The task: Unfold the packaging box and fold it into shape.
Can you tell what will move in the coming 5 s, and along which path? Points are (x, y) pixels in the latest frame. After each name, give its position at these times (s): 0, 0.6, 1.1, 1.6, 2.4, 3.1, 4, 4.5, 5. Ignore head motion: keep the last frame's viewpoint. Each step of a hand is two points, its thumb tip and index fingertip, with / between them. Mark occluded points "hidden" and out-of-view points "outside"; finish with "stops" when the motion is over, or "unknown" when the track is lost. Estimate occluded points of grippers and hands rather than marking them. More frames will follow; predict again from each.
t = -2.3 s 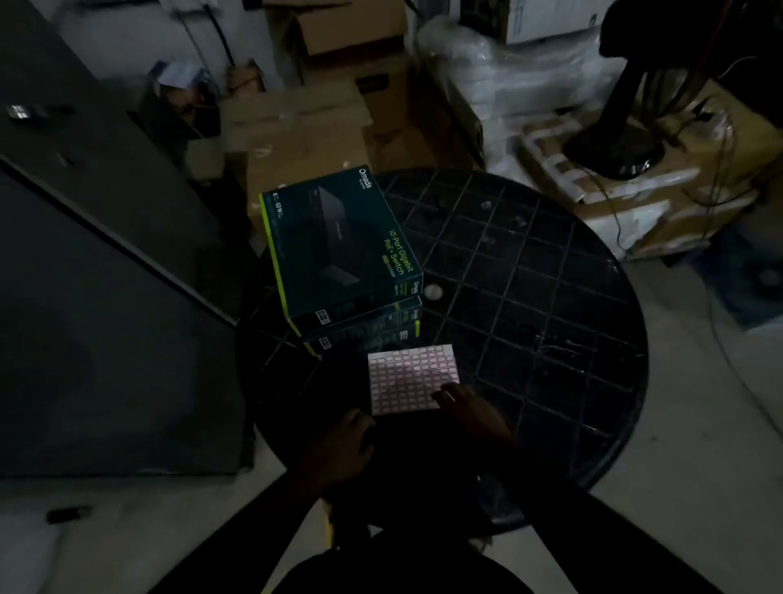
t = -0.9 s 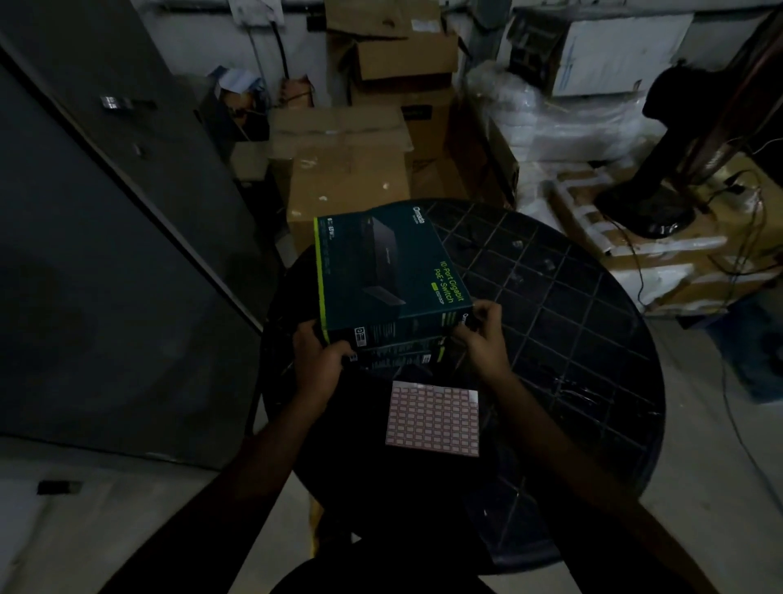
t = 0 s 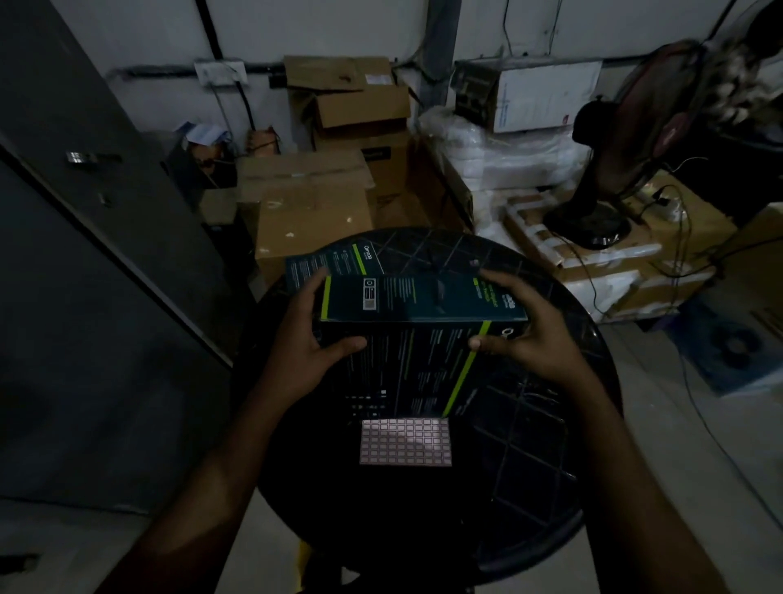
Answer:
dark green Omada switch box: (418, 337) (410, 354) (408, 356) (406, 354) (408, 352) (412, 347) (394, 335) (377, 327) (386, 325)
left hand: (364, 339)/(329, 271) (369, 361)/(372, 323) (395, 358)/(397, 338) (373, 361)/(380, 344) (355, 361)/(358, 349) (405, 369)/(403, 330) (384, 328)/(387, 296) (361, 316)/(360, 284) (380, 319)/(380, 286)
right hand: (470, 342)/(485, 270) (438, 359)/(438, 318) (407, 355)/(409, 345) (419, 359)/(418, 345) (480, 357)/(485, 346) (496, 354)/(495, 338) unknown

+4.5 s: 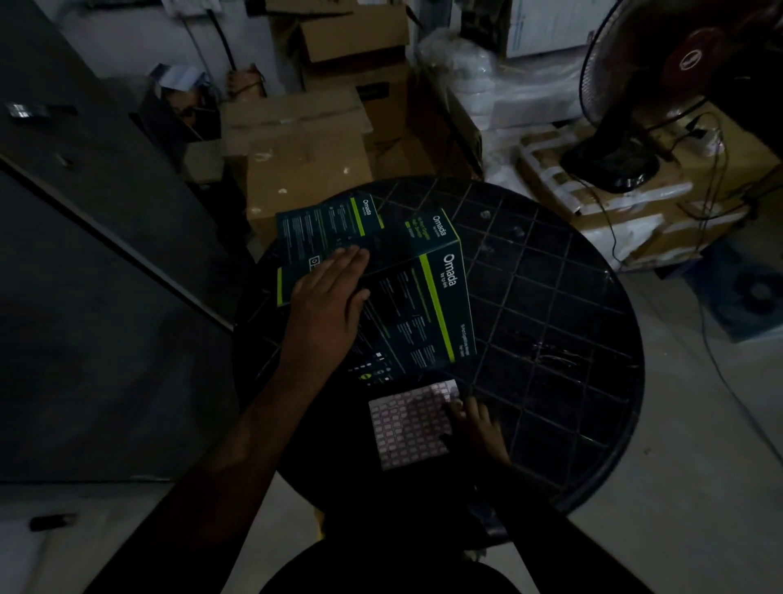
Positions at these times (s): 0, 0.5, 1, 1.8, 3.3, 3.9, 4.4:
dark green Omada switch box: (380, 301) (390, 299) (414, 296) (424, 304) stops
sheet of red-and-white stickers: (417, 424) (418, 424) (426, 393) (410, 365) (397, 372) (383, 351) (385, 374)
left hand: (362, 288)/(359, 251) (383, 290)/(382, 252) (396, 292)/(429, 255) (428, 309)/(428, 312) (423, 297)/(436, 285) (413, 295)/(424, 302) (420, 301)/(427, 311)
right hand: (438, 437)/(446, 402) (429, 442)/(463, 389) (453, 383)/(453, 383) (446, 320)/(453, 295) (446, 310)/(441, 291) (430, 315)/(424, 300) (441, 319)/(431, 311)

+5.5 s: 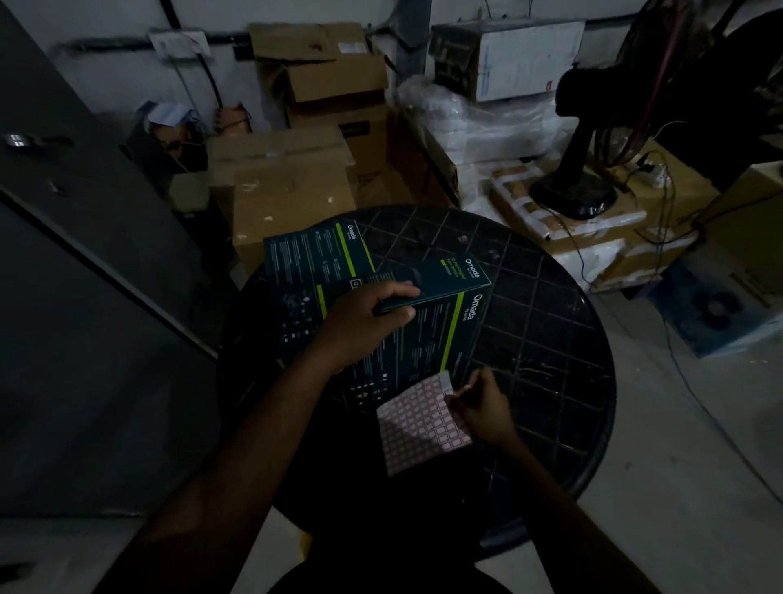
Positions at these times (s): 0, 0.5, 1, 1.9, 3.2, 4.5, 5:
small seal sticker: (465, 388) (470, 390) (437, 310) (402, 311) (411, 312) (419, 317) (417, 307)
left hand: (411, 308)/(421, 289) (410, 314)/(420, 297) (409, 324)/(416, 302) (407, 316)/(407, 306) (407, 317)/(406, 314) (418, 322)/(416, 317) (403, 325)/(407, 316)
right hand: (450, 401)/(469, 390) (463, 402)/(470, 395) (450, 325)/(443, 312) (414, 302)/(404, 264) (420, 312)/(420, 306) (423, 318)/(424, 307) (441, 315)/(438, 307)

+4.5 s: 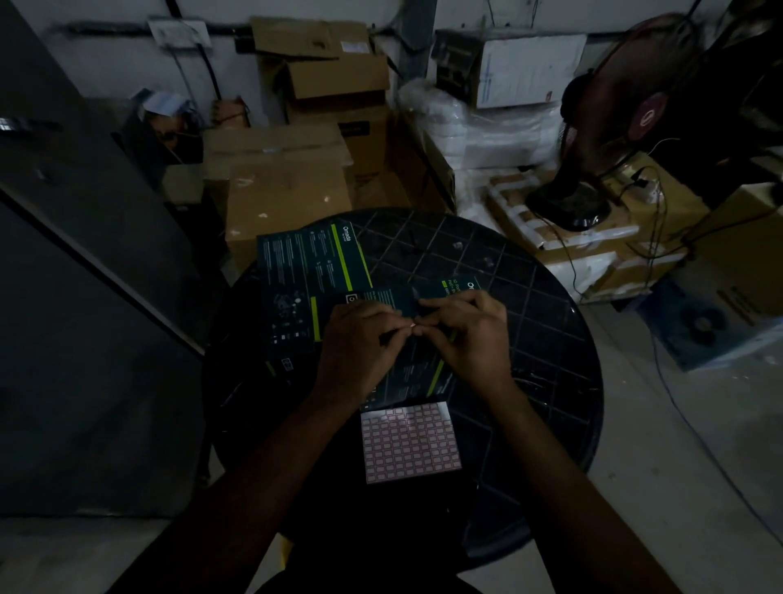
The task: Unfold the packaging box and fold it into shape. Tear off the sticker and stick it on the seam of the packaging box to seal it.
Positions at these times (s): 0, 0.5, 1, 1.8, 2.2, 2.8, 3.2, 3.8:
dark green Omada switch box: (401, 340) (401, 338) (399, 332) (382, 336) (405, 334) (364, 352) (392, 335) (430, 334)
left hand: (410, 331)/(409, 326) (395, 333)/(400, 324) (340, 331)/(339, 323) (372, 319)/(358, 279) (377, 350)/(368, 275) (397, 375)/(392, 299) (381, 356)/(368, 293) (383, 342)/(389, 272)
right hand: (416, 326)/(418, 315) (434, 324)/(431, 316) (472, 312)/(467, 303) (439, 340)/(442, 278) (432, 362)/(420, 281) (427, 363)/(405, 297) (447, 346)/(471, 262) (421, 345)/(398, 268)

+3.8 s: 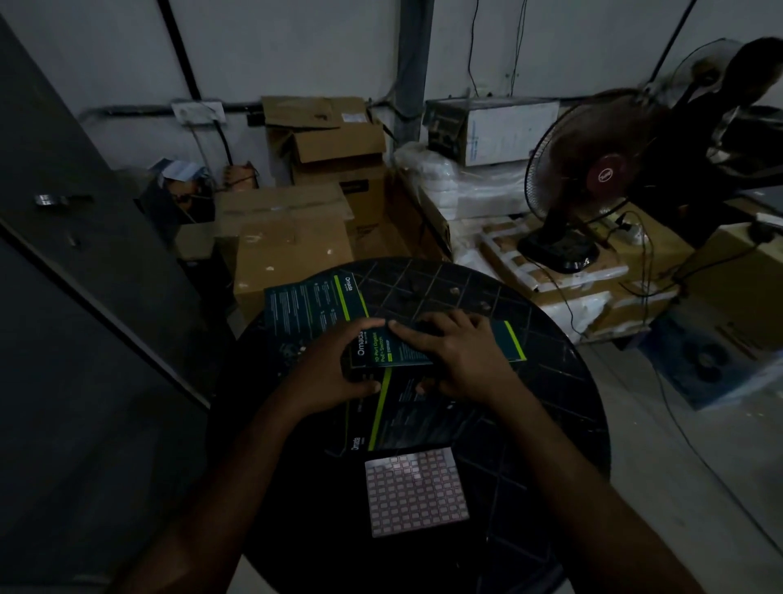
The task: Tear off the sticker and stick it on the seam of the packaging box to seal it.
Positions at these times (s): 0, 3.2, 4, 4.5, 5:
dark green Omada switch box: (428, 377) (419, 368) stops
sheet of red-and-white stickers: (416, 491) (412, 466) (407, 412) stops
left hand: (384, 387)/(387, 321) (404, 357)/(423, 345) (414, 368)/(417, 369) stops
right hand: (421, 388)/(396, 316) (437, 466)/(442, 467) (445, 394)/(448, 360) (417, 367)/(428, 354) (437, 360)/(437, 359)

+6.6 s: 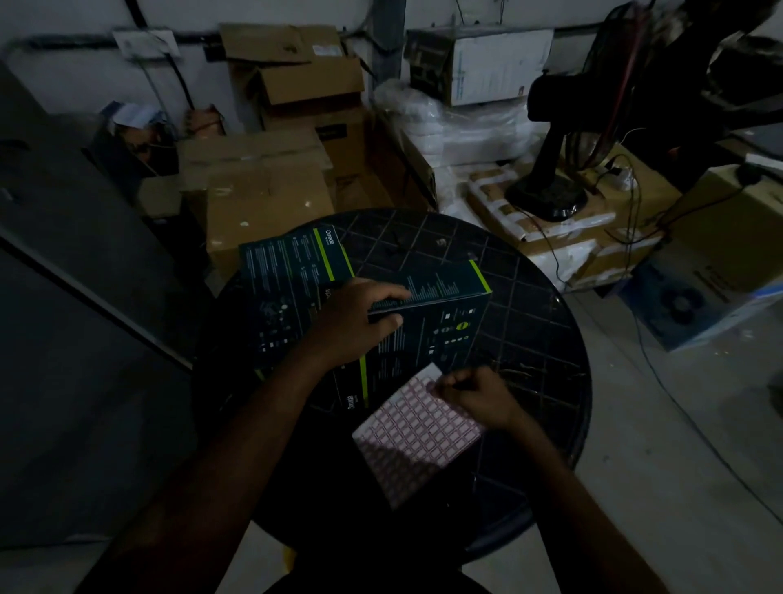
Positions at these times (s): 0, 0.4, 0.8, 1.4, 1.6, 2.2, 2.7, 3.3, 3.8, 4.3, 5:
small seal sticker: (433, 387) (452, 416) (440, 336) (412, 309) (409, 308) (410, 310) (413, 316) (408, 317) (411, 316) stops
left hand: (398, 314)/(408, 292) (392, 323)/(408, 295) (397, 318)/(403, 299) (401, 319)/(404, 305) (401, 317)/(404, 305) (401, 315)/(404, 301) (403, 319)/(406, 305) (403, 321)/(408, 306) (415, 320)/(410, 311) (399, 324)/(398, 309) (349, 334)/(346, 318)
right hand: (433, 390)/(438, 401) (449, 414)/(448, 420) (452, 343)/(445, 340) (426, 311)/(423, 303) (426, 310)/(425, 302) (435, 313)/(417, 304) (425, 317)/(420, 312) (417, 313)/(416, 311) (422, 312)/(417, 310) (426, 321)/(431, 314) (474, 317)/(474, 300)

